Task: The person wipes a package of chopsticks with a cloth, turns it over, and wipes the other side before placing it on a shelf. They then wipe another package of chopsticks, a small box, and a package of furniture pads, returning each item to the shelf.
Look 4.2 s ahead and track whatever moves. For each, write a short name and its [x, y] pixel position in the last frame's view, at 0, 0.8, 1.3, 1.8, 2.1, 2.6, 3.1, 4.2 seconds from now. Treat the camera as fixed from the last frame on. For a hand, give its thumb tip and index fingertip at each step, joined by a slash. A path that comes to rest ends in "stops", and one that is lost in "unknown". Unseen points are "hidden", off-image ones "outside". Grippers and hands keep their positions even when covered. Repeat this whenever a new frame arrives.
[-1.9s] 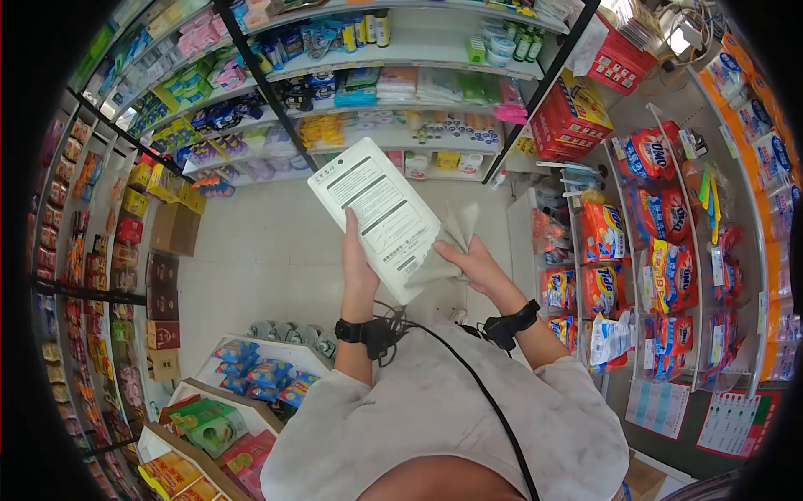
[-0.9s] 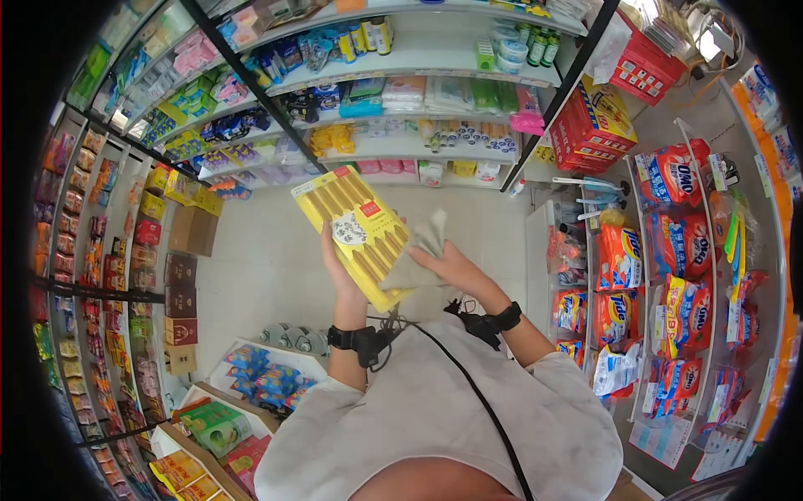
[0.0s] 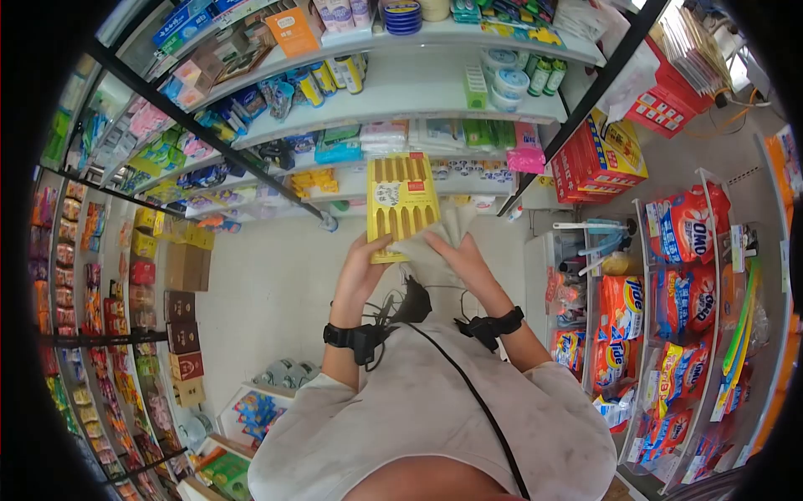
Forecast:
yellow chopsticks package: [403, 204] [387, 95] [396, 91] [388, 91] stops
grey cloth: [434, 243] [398, 111] [405, 98] [399, 101] [411, 100] [410, 123] [237, 80] [261, 46]
left hand: [386, 232]/[393, 220] [366, 113]/[367, 106] [380, 100]/[378, 93] [381, 105]/[378, 94] [392, 118]/[384, 102] [403, 125]/[407, 96] [246, 83]/[229, 78] [255, 55]/[245, 52]
right hand: [430, 233]/[429, 224] [392, 108]/[404, 103] [406, 99]/[420, 89] [407, 104]/[409, 90] [418, 103]/[419, 87] [408, 122]/[417, 121] [397, 142]/[395, 145] [474, 143]/[473, 139]

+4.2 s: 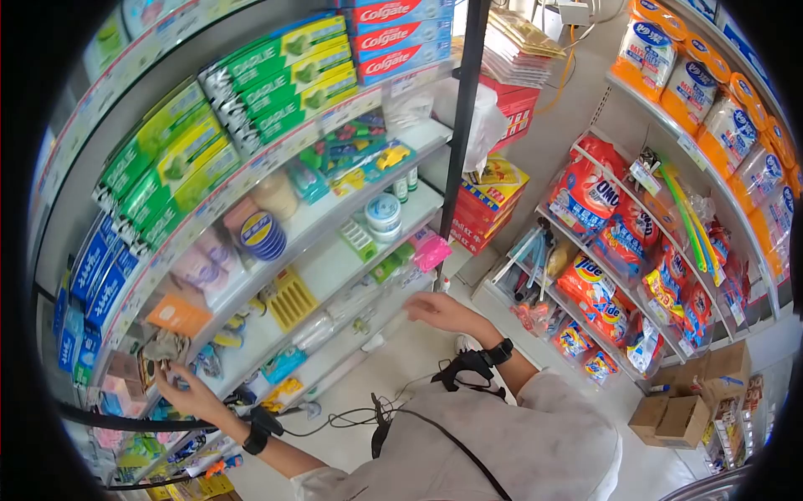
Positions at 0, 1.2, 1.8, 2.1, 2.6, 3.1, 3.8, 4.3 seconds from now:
yellow chopsticks package: [522, 33] [539, 34] [555, 42] [559, 43] [512, 97] [363, 316] [292, 299] [287, 300]
left hand: [170, 364]/[158, 363] [555, 65]/[528, 40] [560, 65]/[541, 46] [555, 72]/[542, 58] [518, 177]/[499, 144] [381, 364]/[367, 343] [301, 323]/[281, 319] [281, 330]/[273, 320]
right hand: [411, 314]/[405, 307] [556, 49]/[558, 45] [568, 64]/[572, 58] [568, 81]/[581, 69] [538, 183]/[576, 142] [407, 339]/[392, 322] [310, 296]/[314, 290] [303, 302]/[298, 282]

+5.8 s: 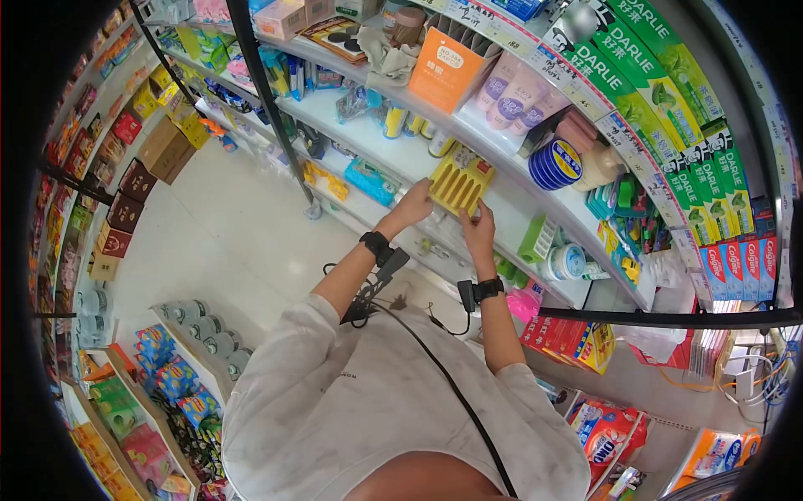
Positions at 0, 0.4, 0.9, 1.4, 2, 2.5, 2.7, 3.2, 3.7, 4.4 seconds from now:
yellow chopsticks package: [736, 382] [736, 382] [736, 382] [736, 382] [731, 377] [726, 394] [722, 401] [715, 395] [626, 350] [462, 214]
left hand: [428, 199]/[435, 181] [412, 214]/[416, 198] [452, 242]/[455, 234] [641, 368]/[646, 366] [708, 382]/[722, 373] [702, 385]/[713, 386] [698, 399]/[708, 398] [676, 399]/[700, 381] [540, 359]/[576, 359] [423, 244]/[438, 226]
right hand: [460, 209]/[477, 198] [461, 207]/[477, 197] [486, 260]/[489, 250] [663, 390]/[668, 386] [715, 386]/[719, 382] [704, 402]/[711, 404] [693, 408]/[701, 413] [662, 415]/[671, 427] [562, 380]/[601, 377] [469, 251]/[485, 237]

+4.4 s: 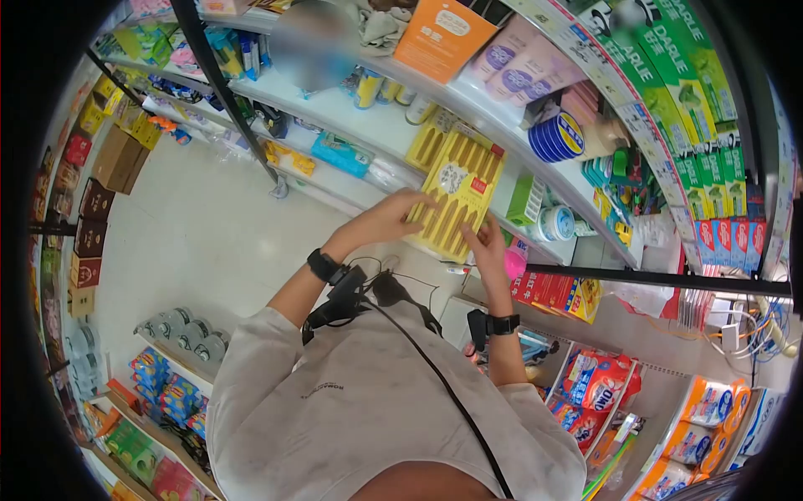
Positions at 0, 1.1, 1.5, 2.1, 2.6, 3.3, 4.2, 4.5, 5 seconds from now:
yellow chopsticks package: [458, 190] [443, 153] [440, 152] [443, 149] [438, 141] stops
red and gold chopsticks package: [717, 306] [717, 306] [717, 306] [717, 306] [717, 306] [717, 306] [711, 312] [710, 318] [704, 321]
left hand: [420, 227]/[434, 205] [408, 146]/[407, 137] [411, 144]/[409, 135] [423, 162]/[423, 138] [421, 171]/[412, 146] [535, 253]/[538, 252] [692, 332]/[709, 322] [694, 336]/[706, 327] [702, 329]/[700, 324]
right hand: [465, 227]/[479, 209] [457, 165]/[470, 152] [458, 169]/[467, 155] [458, 167]/[472, 153] [470, 183]/[482, 172] [584, 300]/[586, 288] [696, 330]/[707, 330] [695, 338]/[704, 337] [691, 343]/[700, 345]

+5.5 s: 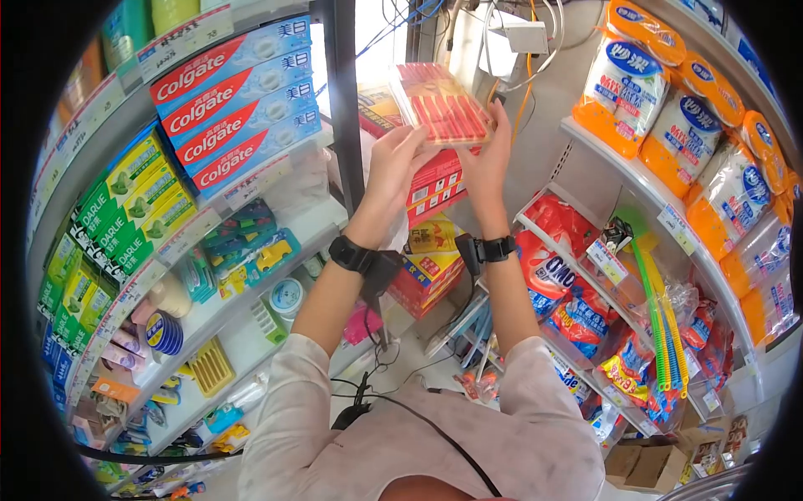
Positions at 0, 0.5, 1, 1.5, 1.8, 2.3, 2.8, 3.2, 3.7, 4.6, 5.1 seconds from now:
red and gold chopsticks package: [439, 104] [442, 107] [392, 199] [376, 270] [359, 311] [323, 380] [235, 395] [203, 378] [205, 371] stops
left hand: [424, 127]/[430, 127] [414, 160]/[420, 141] [338, 297]/[345, 257] [340, 362]/[342, 324] [350, 390]/[345, 365] [338, 436]/[328, 425] [249, 435]/[241, 415] [209, 404]/[198, 393] [203, 392]/[189, 381] [200, 403]/[200, 395] [242, 394]/[242, 385]
right hand: [455, 138]/[497, 104] [463, 140]/[479, 119] [476, 187]/[478, 170] [403, 338]/[411, 307] [395, 373]/[396, 351] [372, 410]/[368, 399] [273, 417]/[262, 395] [213, 382]/[215, 364] [216, 374]/[215, 352] [215, 430]/[206, 424] [367, 331]/[344, 342]

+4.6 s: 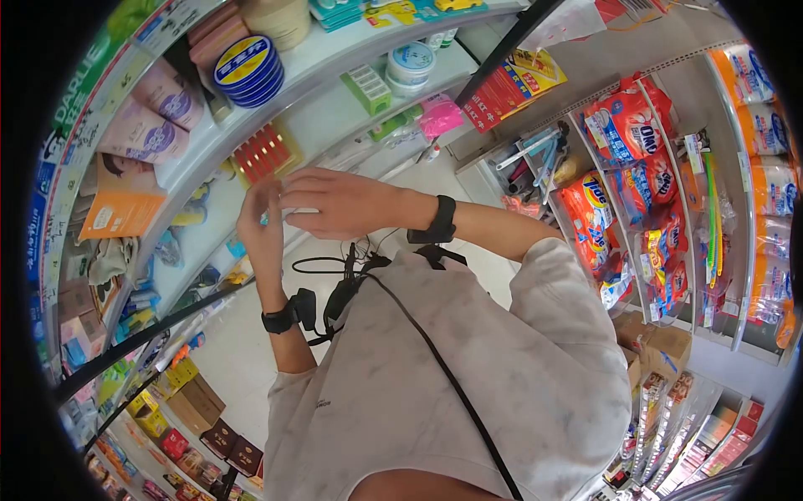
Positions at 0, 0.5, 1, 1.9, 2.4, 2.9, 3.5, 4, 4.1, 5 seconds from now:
left hand: [273, 192]/[272, 181] [356, 165]/[354, 154] [411, 148]/[409, 140] [414, 103]/[417, 106] [608, 46]/[606, 60] [654, 1]/outside outside/[651, 1] outside [668, 2]/outside [674, 12]/outside
right hand: [312, 226]/[299, 217] [653, 105]/[655, 106] [616, 99]/[618, 100] [592, 109]/[584, 110] [673, 45]/[680, 44] [662, 17]/[671, 9] [672, 26]/[680, 19] [679, 38]/[668, 29] [684, 38]/[671, 29] [664, 20]/[650, 8]

